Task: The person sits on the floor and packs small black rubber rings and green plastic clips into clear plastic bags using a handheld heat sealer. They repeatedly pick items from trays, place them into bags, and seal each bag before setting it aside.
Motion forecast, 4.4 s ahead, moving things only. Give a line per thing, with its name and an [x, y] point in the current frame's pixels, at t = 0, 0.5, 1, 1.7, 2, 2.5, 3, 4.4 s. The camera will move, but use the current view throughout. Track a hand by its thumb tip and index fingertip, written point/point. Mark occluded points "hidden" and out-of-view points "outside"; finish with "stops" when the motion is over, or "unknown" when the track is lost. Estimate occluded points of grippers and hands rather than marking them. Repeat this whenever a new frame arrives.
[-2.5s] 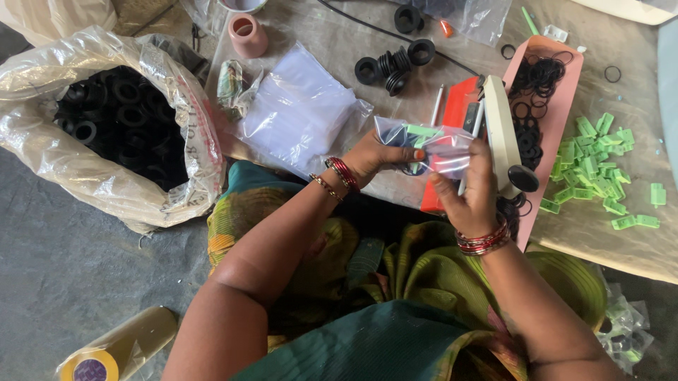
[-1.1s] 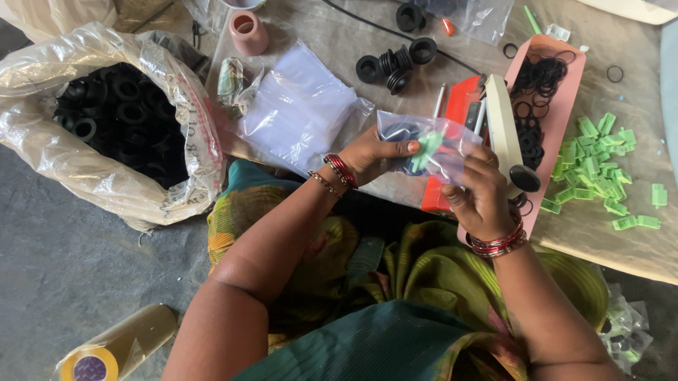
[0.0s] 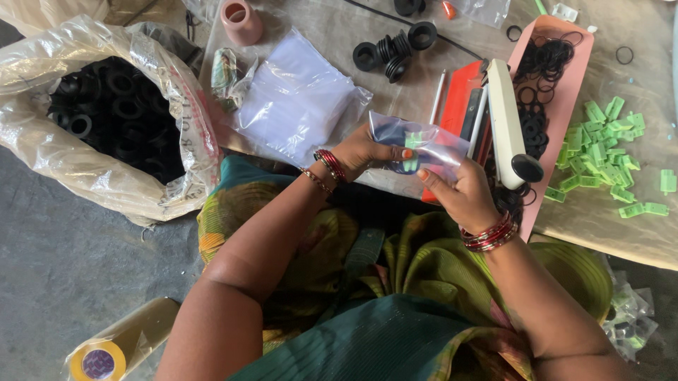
clear plastic bag with black rings and green clips: [418, 147] [412, 150] [434, 169] [449, 154] [454, 153] [447, 152] stops
red heat sealer with cream lever: [485, 125] [485, 125] [485, 125] [485, 125] [485, 125] [471, 127] stops
left hand: [406, 155]/[414, 132] [403, 155]/[406, 135] [423, 152]/[419, 152] [435, 139]/[420, 136] [438, 140]/[421, 137] [441, 139]/[425, 137] [438, 136]/[420, 135] [438, 141]/[420, 134]
right hand: [420, 173]/[421, 147] [435, 160]/[429, 144] [458, 181]/[455, 158] [474, 167]/[485, 161] [615, 105]/[595, 85] [492, 145]/[518, 121] [470, 160]/[496, 137] [503, 137]/[529, 113]

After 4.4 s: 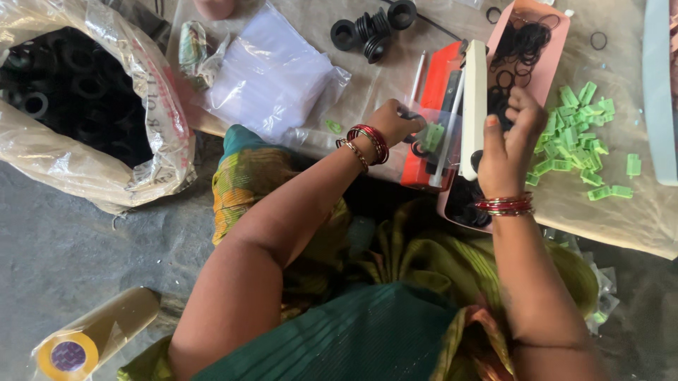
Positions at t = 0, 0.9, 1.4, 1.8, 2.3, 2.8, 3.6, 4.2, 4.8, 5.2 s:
clear plastic bag with black rings and green clips: [431, 135] [429, 134] [408, 106] [406, 114] [400, 111] [409, 97] hidden hidden hidden hidden
red heat sealer with cream lever: [458, 111] [473, 115] stops
left hand: [423, 123]/[404, 117] [416, 133]/[414, 112] [391, 107]/[392, 87] [383, 114]/[387, 94] [373, 110]/[376, 89] [372, 90]/[378, 69] [361, 68]/[360, 66] [390, 67]/[388, 61] [355, 18]/[349, 12] [311, 15]/[306, 10]
right hand: [488, 117]/[513, 93] [528, 155]/[560, 140] [427, 149]/[433, 121] [435, 134]/[438, 116] [434, 135]/[436, 133] [449, 123]/[453, 119] outside [600, 139]/[606, 140] [399, 204]/[395, 199] [371, 146]/[368, 132]

